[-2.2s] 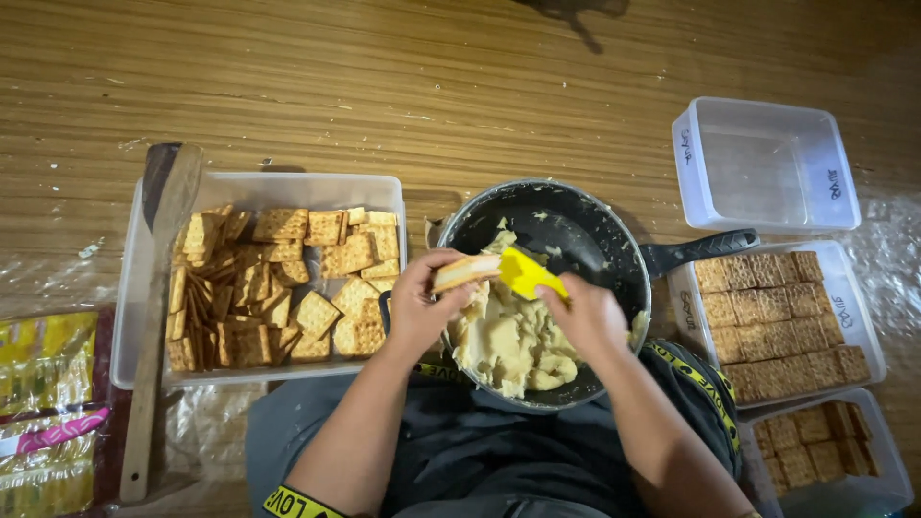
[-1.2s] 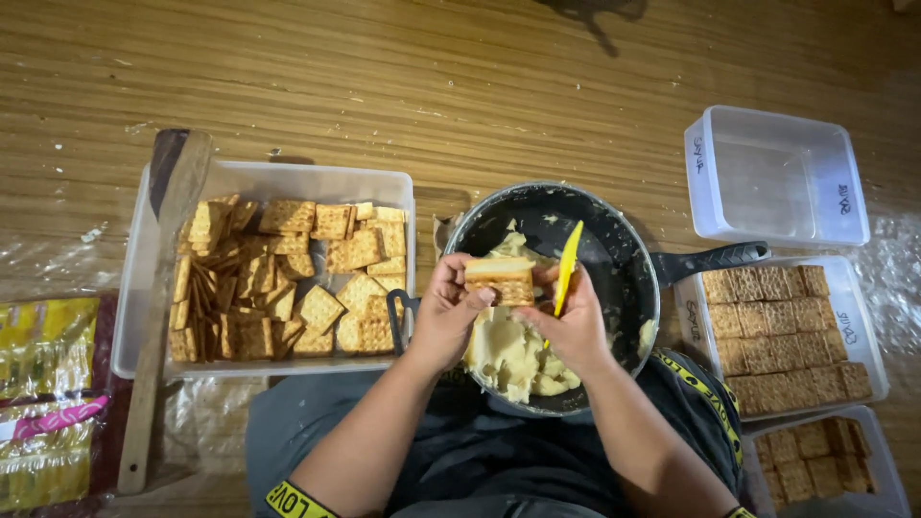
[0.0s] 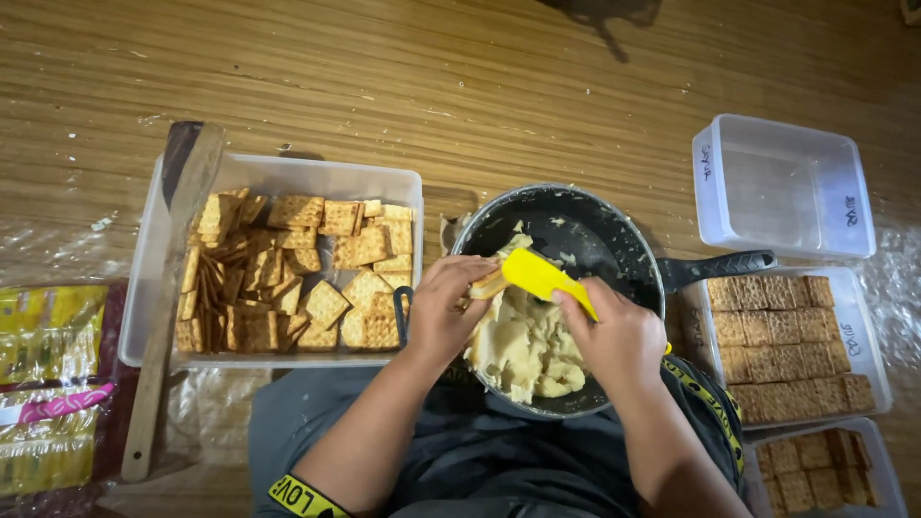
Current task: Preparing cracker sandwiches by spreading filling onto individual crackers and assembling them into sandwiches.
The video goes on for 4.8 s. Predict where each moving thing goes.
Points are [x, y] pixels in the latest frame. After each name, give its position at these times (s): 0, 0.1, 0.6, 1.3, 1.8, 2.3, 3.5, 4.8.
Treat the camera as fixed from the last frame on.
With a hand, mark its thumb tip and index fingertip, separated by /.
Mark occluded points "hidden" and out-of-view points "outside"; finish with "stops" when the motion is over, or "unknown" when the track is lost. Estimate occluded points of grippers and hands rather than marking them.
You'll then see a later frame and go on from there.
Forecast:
yellow spatula: [550, 281] [553, 272] [570, 272] [545, 298] [547, 290] [565, 281] [540, 289] [673, 356]
filled cracker sandwich: [488, 282] [487, 278] [495, 284] [473, 269] [487, 291] [481, 278] [485, 289] [581, 358]
left hand: [493, 288]/[491, 272] [490, 285]/[486, 270] [506, 299]/[494, 273] [487, 281]/[463, 250] [502, 300]/[497, 278] [490, 295]/[477, 258] [499, 299]/[498, 276] [614, 385]/[603, 359]
right hand: [558, 297]/[578, 291] [559, 289]/[577, 287] [577, 293]/[590, 290] [551, 306]/[563, 308] [555, 304]/[575, 301] [570, 302]/[582, 303] [549, 303]/[568, 299] [689, 375]/[707, 368]

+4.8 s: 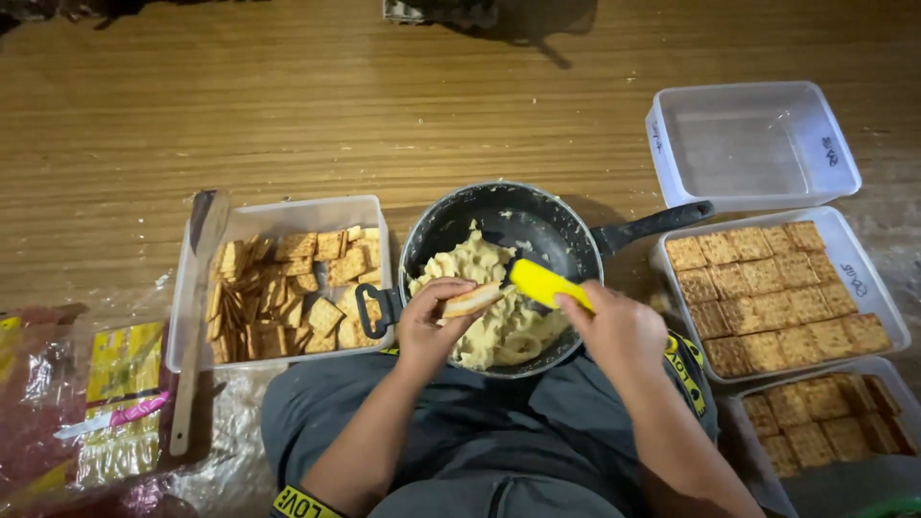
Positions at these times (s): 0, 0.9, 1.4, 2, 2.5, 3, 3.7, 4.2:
yellow spatula: [551, 288] outside [877, 266] outside [518, 256] [465, 273] [463, 279] [405, 257]
filled cracker sandwich: [472, 299] [855, 277] [842, 298] [828, 289] stops
square cracker: hidden hidden hidden hidden [353, 263] [362, 264] [340, 249] [427, 266]
right hand: [563, 300]/[584, 294] [875, 279]/[892, 284] [867, 291]/[869, 291] [889, 269]/[888, 273] [559, 256]/[558, 248] [487, 281]/[483, 272] [496, 286]/[482, 272] [470, 269]/[445, 256]

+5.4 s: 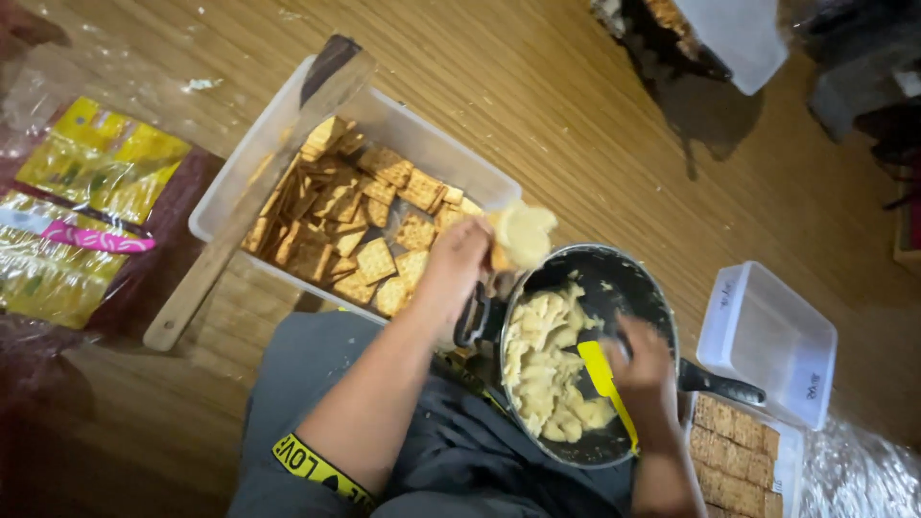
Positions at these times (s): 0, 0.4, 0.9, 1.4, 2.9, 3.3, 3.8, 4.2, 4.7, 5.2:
yellow spatula: [604, 380] [601, 373] [597, 363] hidden [639, 350] [630, 355] [601, 348] [627, 355] [596, 327] [613, 338]
square cracker: [515, 237] [419, 178] [486, 221] [526, 252] [584, 305] [582, 328] [584, 309] [579, 331] [576, 301] [571, 321]
square cracker: hidden hidden [557, 223] [534, 243] [585, 296] [587, 321] [588, 296] [584, 325] [582, 289] [576, 314]
left hand: [488, 231]/[500, 241] [390, 182]/[405, 174] [458, 216]/[471, 220] [527, 259]/[520, 238] [584, 326]/[586, 293] [584, 341]/[601, 322] [591, 325]/[584, 291] [593, 342]/[608, 319] [581, 318]/[576, 283] [580, 333]/[589, 310]
right hand: [606, 344]/[615, 315] [453, 227]/[454, 222] [576, 242]/[587, 227] [557, 288]/[552, 273] [652, 389]/[651, 385] [645, 381]/[662, 380] [613, 373]/[619, 379] [642, 376]/[656, 378] [597, 349]/[604, 358] [622, 362]/[642, 364]

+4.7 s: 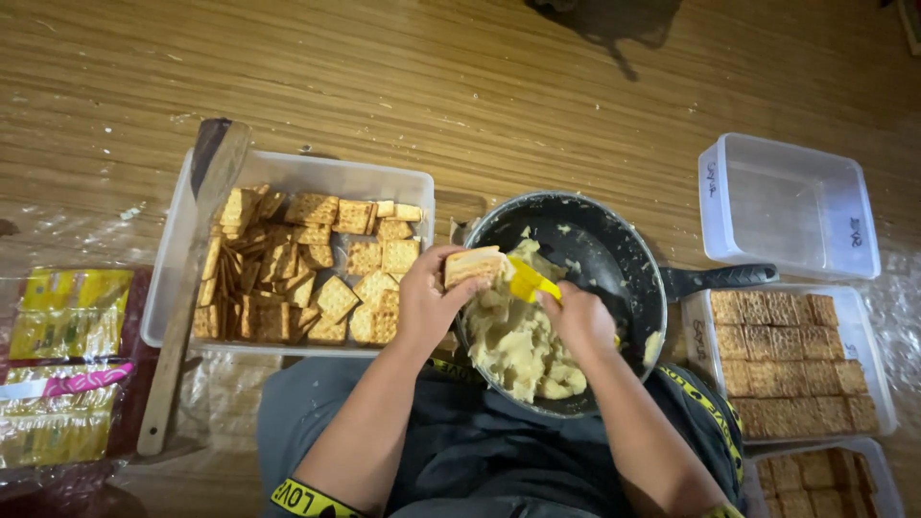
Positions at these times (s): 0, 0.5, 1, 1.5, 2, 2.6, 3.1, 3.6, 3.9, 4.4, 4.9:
yellow spatula: [535, 282] [534, 290] [558, 294] [552, 280] [572, 274] [592, 275] [591, 288] [599, 291] [576, 267] [554, 276] [571, 266]
square cracker: [475, 272] [486, 290] [481, 274] [488, 281] [495, 278] [505, 300] [520, 307] [524, 309] [500, 288] [489, 281] [492, 284]
square cracker: [473, 259] [486, 283] [480, 262] [486, 272] [493, 269] [506, 290] [520, 297] [524, 297] [501, 278] [487, 272] [489, 274]
left hand: [484, 286]/[467, 256] [499, 299]/[494, 274] [492, 289]/[472, 255] [494, 292]/[486, 268] [497, 291]/[489, 258] [512, 308]/[509, 282] [519, 319]/[514, 287] [522, 320]/[517, 291] [510, 301]/[494, 268] [489, 288]/[487, 271] [497, 292]/[486, 261]
right hand: [541, 303]/[557, 307] [550, 310]/[570, 303] [566, 314]/[582, 321] [560, 298]/[577, 296] [586, 299]/[596, 309] [546, 323]/[576, 290] [533, 318]/[564, 292] [539, 321]/[576, 298] [585, 305]/[594, 279] [568, 298]/[586, 286] [577, 293]/[589, 281]

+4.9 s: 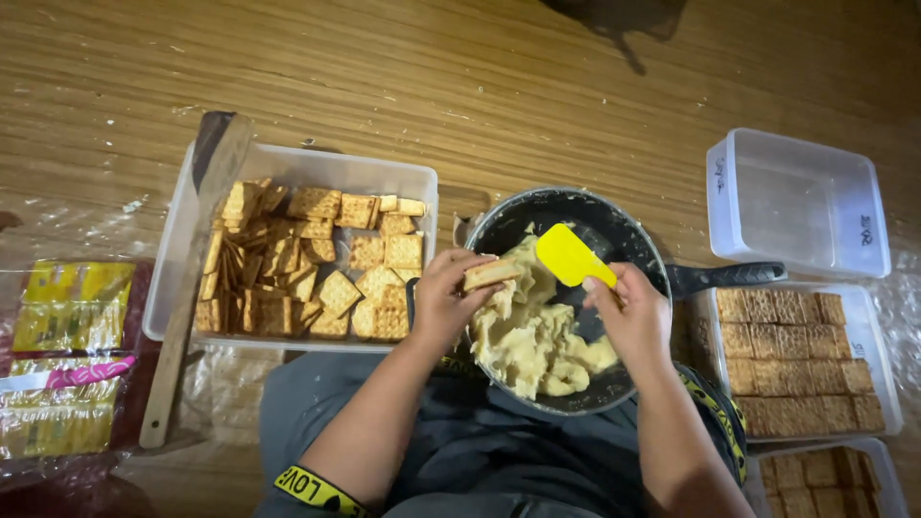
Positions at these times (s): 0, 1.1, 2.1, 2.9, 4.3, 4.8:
yellow spatula: [576, 260] [565, 268] [558, 275] [554, 278] outside [840, 287]
square cracker: [495, 278] [486, 274] [496, 283] [486, 275] [843, 338] [825, 335]
square cracker: [492, 268] [484, 265] [494, 274] [483, 266] [844, 334] [826, 332]
left hand: [500, 286]/[489, 254] [497, 286]/[485, 255] [502, 293]/[500, 266] [495, 287]/[489, 254] [433, 340]/[430, 308] unknown
right hand: [582, 288]/[594, 275] [571, 289]/[586, 279] [567, 295]/[583, 283] [562, 301]/[571, 288] [885, 353]/[890, 353] [830, 303]/[830, 310]

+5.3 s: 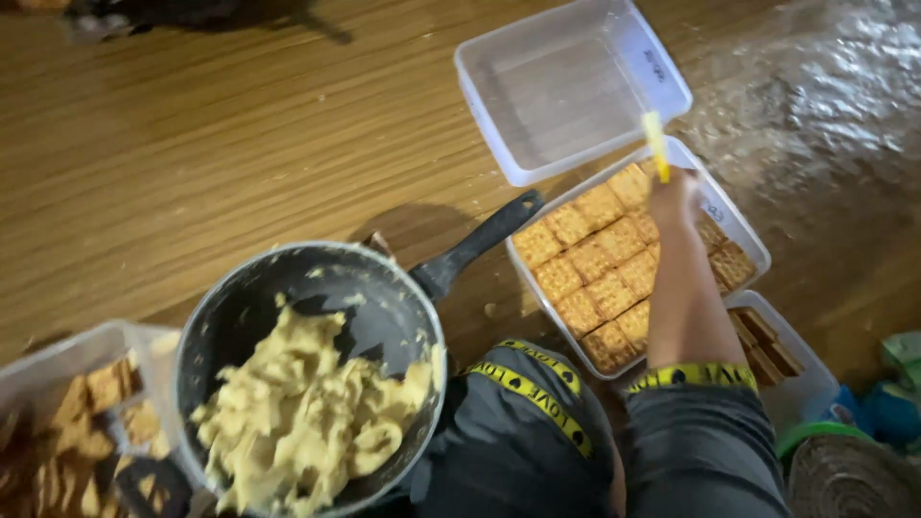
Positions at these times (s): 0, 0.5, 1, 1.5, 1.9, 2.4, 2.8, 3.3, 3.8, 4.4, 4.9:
yellow spatula: [658, 147] [329, 336] [299, 371] [300, 405] [272, 461] [223, 481] [196, 499] [187, 489] [131, 502] outside outside
square cracker: [661, 222] [642, 248] [642, 248] [642, 248] [642, 248] [642, 248] [642, 248] [642, 248] [642, 248] hidden hidden
square cracker: [661, 218] [641, 245] [641, 245] [641, 245] [641, 245] [641, 245] [641, 245] [641, 245] [641, 245] hidden hidden
square cracker: hidden hidden hidden hidden [171, 468] outside [111, 469] [206, 448] [213, 433] outside outside
right hand: [660, 175]/[675, 176] [370, 320]/[372, 300] [322, 358]/[318, 344] [316, 405]/[312, 392] [311, 448]/[301, 447] [283, 452]/[278, 434] [265, 474]/[261, 458] [271, 470]/[248, 453] [248, 486]/[212, 465] [138, 419]/[125, 406] [74, 403]/[67, 406]

